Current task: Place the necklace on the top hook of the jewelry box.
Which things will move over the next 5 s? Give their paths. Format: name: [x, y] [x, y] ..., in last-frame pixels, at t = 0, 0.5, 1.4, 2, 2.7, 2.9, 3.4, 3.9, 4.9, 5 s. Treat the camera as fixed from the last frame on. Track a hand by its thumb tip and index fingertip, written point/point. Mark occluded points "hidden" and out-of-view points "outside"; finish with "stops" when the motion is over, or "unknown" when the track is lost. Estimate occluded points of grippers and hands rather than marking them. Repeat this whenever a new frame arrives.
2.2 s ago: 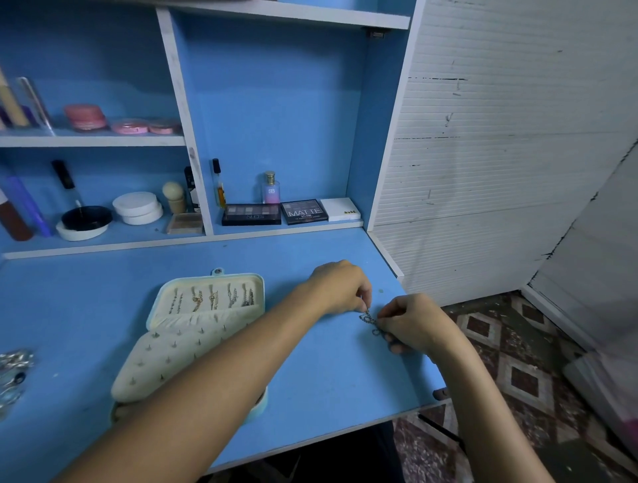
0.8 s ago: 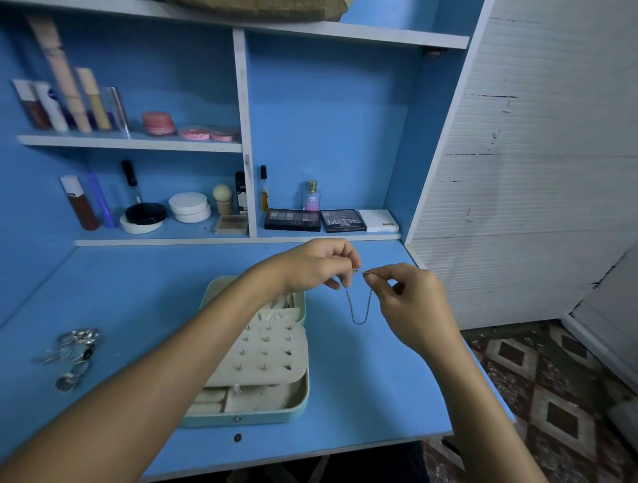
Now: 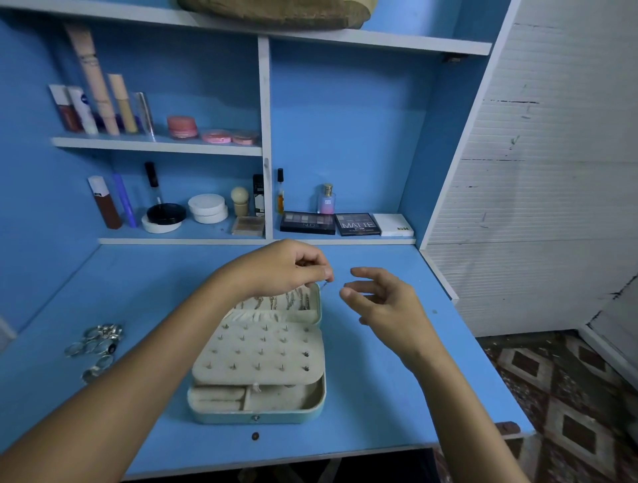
thin silver chain necklace: [323, 285] [319, 283] [293, 284] [291, 286] [290, 296] [290, 295] [296, 297] [291, 303] hidden hidden
left hand: [333, 269]/[332, 281] [324, 270]/[322, 280] [279, 274]/[287, 277] [260, 280]/[278, 285] [265, 288]/[279, 296] [276, 290]/[289, 290] [276, 290]/[286, 284] [272, 294]/[295, 295] [279, 298]/[270, 305] [281, 297]/[272, 306]
right hand: [344, 288]/[349, 273] [323, 281]/[321, 268] [307, 273]/[306, 278] [313, 287]/[309, 284] [306, 294]/[306, 286] [300, 291]/[300, 277] [303, 280]/[294, 277] [303, 309]/[300, 310] [315, 302]/[305, 308] [313, 302]/[304, 308]

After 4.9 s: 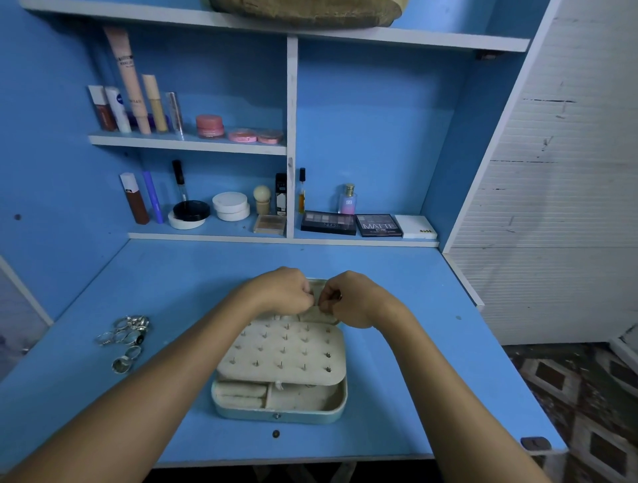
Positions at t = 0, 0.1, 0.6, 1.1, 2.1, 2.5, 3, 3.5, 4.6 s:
cream earring panel of the jewelry box: [282, 352] [282, 352] [282, 352] [282, 352] [298, 354] [299, 348] [297, 299] [297, 295] [297, 301]
left hand: [300, 297]/[291, 304] [303, 297]/[294, 305] [275, 281]/[283, 284] [233, 316]/[249, 311] [237, 349]/[249, 338] [235, 344]/[250, 335] [238, 315]/[246, 311] [246, 302]/[253, 294] [246, 303]/[253, 299]
right hand: [336, 303]/[326, 308] [334, 303]/[325, 308] [333, 300]/[326, 308] [341, 317]/[335, 317] [354, 338]/[348, 336] [356, 341]/[349, 337] [353, 311]/[347, 309] [347, 305]/[343, 299] [348, 301]/[342, 302]

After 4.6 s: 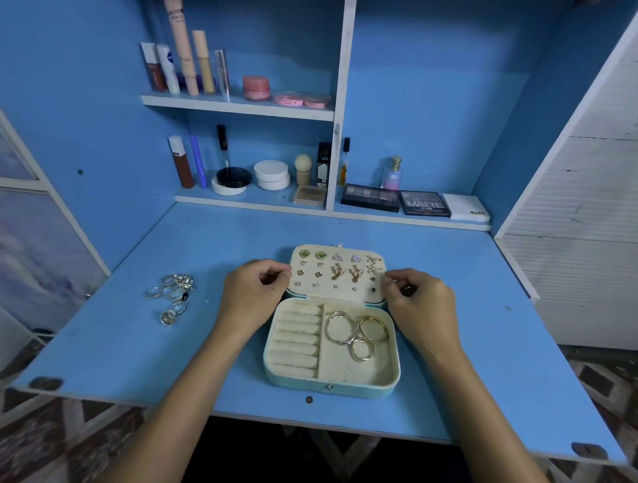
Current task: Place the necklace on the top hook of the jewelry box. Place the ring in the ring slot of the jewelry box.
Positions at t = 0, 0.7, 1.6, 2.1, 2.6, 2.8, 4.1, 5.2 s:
cream earring panel of the jewelry box: [337, 274] [324, 272] stops
ornate silver ring: hidden hidden hidden hidden [190, 265] [195, 256] [285, 294] [289, 311]
silver flower ring: hidden hidden [188, 277] [191, 275] [208, 269] [216, 261] [326, 281] [324, 304]
left hand: [284, 272]/[291, 269] [201, 256]/[206, 254] [181, 281]/[186, 276] [182, 279]/[187, 278] [183, 268]/[187, 267] [186, 256]/[193, 256] [286, 305]/[299, 279] [291, 317]/[302, 298]
right hand: [388, 279]/[381, 280] [281, 250]/[275, 247] [184, 280]/[192, 294] [188, 277]/[191, 285] [203, 270]/[209, 281] [207, 261]/[215, 274] [314, 290]/[317, 288] [311, 314]/[320, 301]

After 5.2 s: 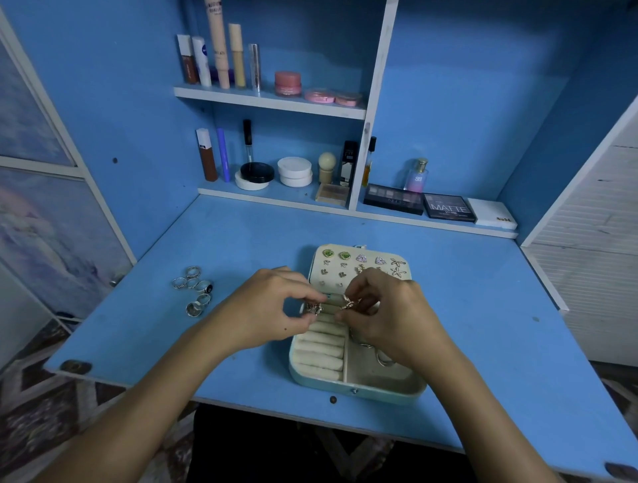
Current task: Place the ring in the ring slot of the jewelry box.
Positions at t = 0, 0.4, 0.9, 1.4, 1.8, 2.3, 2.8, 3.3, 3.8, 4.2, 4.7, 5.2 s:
silver flower ring: [349, 304] [341, 306] [338, 308] stops
slim silver ring with small setting: [192, 272] [192, 272] [192, 272] [192, 272] [192, 272] [192, 272] [192, 272] [190, 268] [198, 254] [241, 256] [299, 299] [314, 330]
small silver ring with stone: [203, 299] [203, 299] [203, 299] [203, 299] [203, 299] [203, 299] [201, 301] [216, 300] [248, 283] [276, 267] [330, 301] [332, 331]
left hand: [317, 316]/[328, 297] [317, 313]/[328, 296] [316, 315]/[321, 303] [315, 316]/[320, 312] [306, 311]/[315, 304] [196, 268]/[204, 262] [173, 274]/[192, 272] [182, 277]/[190, 273] [197, 261]/[199, 263] [244, 266]/[243, 264] [299, 305]/[303, 298] [314, 333]/[320, 324]
right hand: [337, 313]/[348, 301] [342, 313]/[330, 294] [340, 318]/[332, 299] [334, 316]/[327, 313] [329, 306]/[329, 312] [250, 283]/[241, 282] [218, 299]/[198, 297] [229, 296]/[218, 294] [244, 284]/[257, 295] [278, 270]/[279, 267] [328, 307]/[328, 299] [329, 340]/[324, 329]

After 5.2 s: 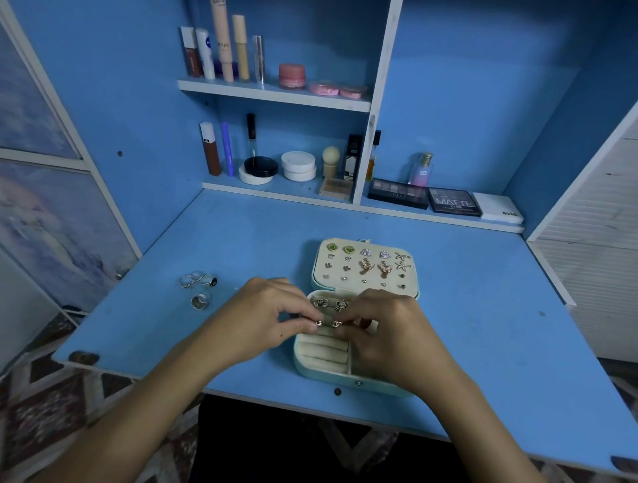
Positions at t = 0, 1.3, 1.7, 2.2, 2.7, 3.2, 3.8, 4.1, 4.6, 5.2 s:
wide silver ring with black motif: [199, 301] [199, 301] [199, 301] [199, 301] [199, 301] [199, 301] [199, 301] [199, 300] [204, 289] [247, 283]
silver ring with dark stone: [210, 281] [210, 281] [210, 281] [210, 281] [210, 281] [210, 281] [210, 281] [215, 280] [221, 274] [278, 264]
left hand: [319, 326]/[325, 317] [323, 323]/[324, 321] [322, 323]/[325, 324] [320, 322]/[324, 325] [314, 320]/[324, 319] [222, 277]/[232, 274] [194, 299]/[202, 291] [196, 294]/[209, 296] [201, 292]/[206, 294] [249, 296]/[255, 280]
right hand: [334, 333]/[329, 321] [336, 323]/[329, 321] [337, 321]/[329, 322] [340, 322]/[334, 325] [340, 315]/[333, 321] [283, 277]/[273, 272] [226, 278]/[206, 272] [219, 278]/[204, 275] [231, 273]/[221, 271] [277, 279]/[280, 271]

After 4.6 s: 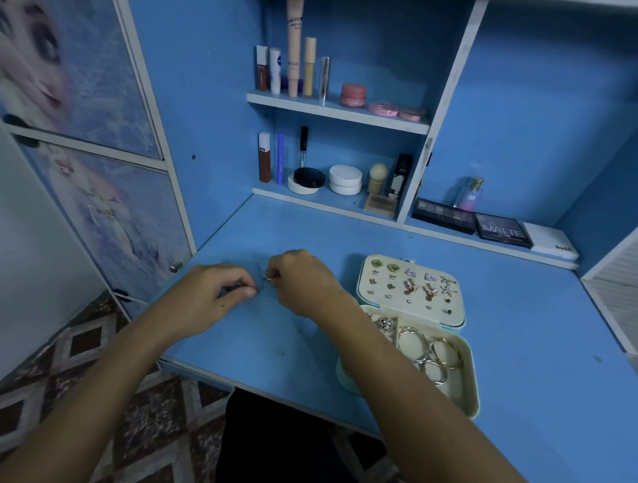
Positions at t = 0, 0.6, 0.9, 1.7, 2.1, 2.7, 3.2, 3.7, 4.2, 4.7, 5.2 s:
wide silver ring with black motif: [253, 291] [296, 290] [329, 303] [362, 345] [363, 349] [363, 351] [364, 353] [362, 347] hidden hidden hidden
silver ring with dark stone: [269, 278] [328, 275] [362, 296] [382, 349] [375, 351] [374, 354] [375, 356] [383, 352] stops
left hand: [251, 293]/[256, 296] [298, 303]/[305, 288] [326, 306]/[335, 296] [364, 352]/[371, 337] [367, 354]/[370, 343] [363, 352]/[366, 349] [358, 353]/[367, 354] [318, 316]/[319, 312] [239, 290]/[237, 276] [242, 294]/[238, 288] [240, 289]/[240, 286]
right hand: [279, 278]/[269, 275] [326, 290]/[328, 282] [362, 305]/[360, 294] [383, 358]/[378, 341] [382, 355]/[372, 343] [381, 355]/[374, 353] [383, 353]/[370, 353] [367, 309]/[357, 312] [278, 273]/[268, 275] [260, 275]/[247, 274] [272, 281]/[267, 273]

